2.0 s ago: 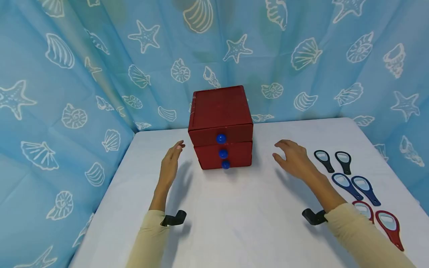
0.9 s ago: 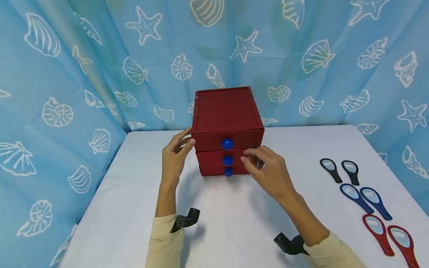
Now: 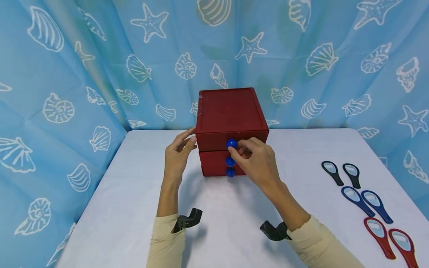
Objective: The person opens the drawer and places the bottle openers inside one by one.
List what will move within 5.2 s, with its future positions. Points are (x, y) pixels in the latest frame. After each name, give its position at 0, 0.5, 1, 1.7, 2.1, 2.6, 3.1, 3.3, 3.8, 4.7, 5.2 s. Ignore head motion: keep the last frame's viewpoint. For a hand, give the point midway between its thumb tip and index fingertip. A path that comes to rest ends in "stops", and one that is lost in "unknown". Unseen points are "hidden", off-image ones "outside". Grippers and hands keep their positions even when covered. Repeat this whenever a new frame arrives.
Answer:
red top drawer with blue knob: (232, 139) (232, 143) (233, 148) (235, 155) (235, 159) (237, 162) (237, 166) (238, 167) stops
right hand: (236, 150) (237, 156) (237, 161) (239, 172) (241, 176) (242, 182) (243, 188) (244, 191) (272, 201) (387, 244) (394, 254)

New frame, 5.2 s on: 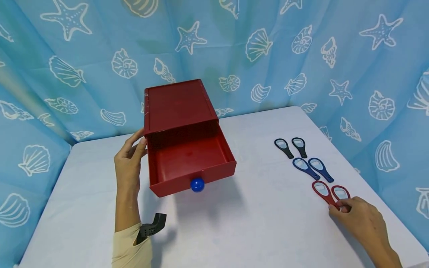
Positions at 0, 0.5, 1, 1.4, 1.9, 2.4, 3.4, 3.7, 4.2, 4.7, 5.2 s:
red bottle opener: (325, 195) (323, 186) (303, 169) (287, 156) (266, 146) (237, 141) (194, 149) (188, 149) (190, 168) stops
right hand: (334, 209) (332, 197) (314, 180) (299, 167) (279, 157) (252, 151) (207, 156) (201, 156) (218, 157) (259, 162) (302, 177)

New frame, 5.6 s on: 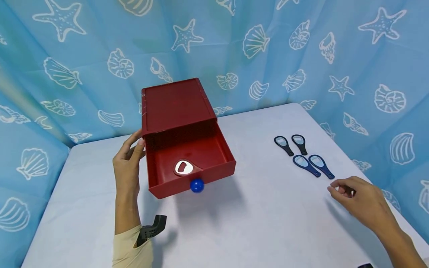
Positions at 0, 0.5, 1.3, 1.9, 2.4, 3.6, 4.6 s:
red bottle opener: (340, 199) (340, 199) (345, 195) (327, 178) (297, 160) (215, 143) (193, 155)
right hand: (329, 188) (348, 202) (350, 206) (334, 189) (307, 170) (235, 151) (218, 178)

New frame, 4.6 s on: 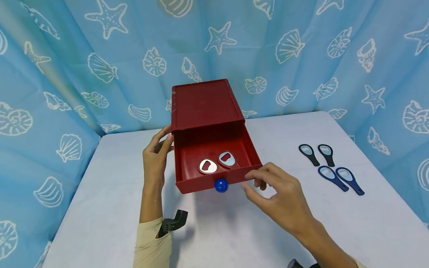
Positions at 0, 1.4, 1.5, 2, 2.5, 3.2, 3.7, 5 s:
red top drawer with blue knob: (218, 164) (217, 158) (216, 157) (214, 152) (213, 149) (212, 144) (211, 138) (210, 133)
right hand: (246, 181) (225, 178) (224, 176) (223, 168) (222, 164) (219, 156) (219, 150) (218, 160)

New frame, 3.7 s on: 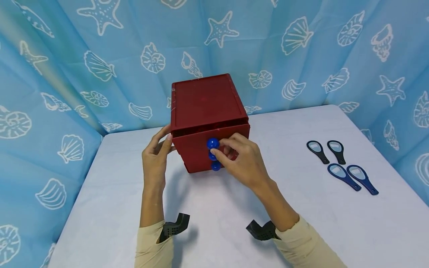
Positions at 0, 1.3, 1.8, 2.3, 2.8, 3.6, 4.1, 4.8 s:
red middle drawer with blue knob: (212, 155) (213, 151) (214, 156) (215, 163) (216, 165) (218, 168) (220, 177) (220, 179)
right hand: (220, 151) (220, 160) (220, 166) (222, 177) (228, 181) (226, 186) (228, 198) (258, 201)

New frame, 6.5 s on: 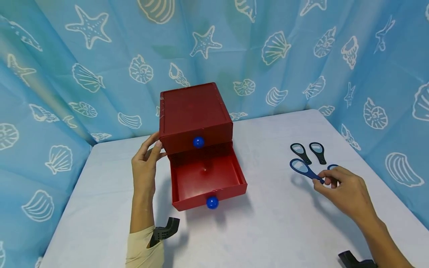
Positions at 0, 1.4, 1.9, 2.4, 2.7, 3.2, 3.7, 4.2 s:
blue bottle opener: (306, 170) (212, 176) (208, 190) stops
blue bottle opener: (334, 168) (334, 168) (334, 168) (334, 168) (334, 168) (334, 168) (342, 180) (337, 174)
right hand: (317, 179) (228, 183) (254, 177) (293, 178) (321, 182) (348, 189) (348, 190) (344, 184)

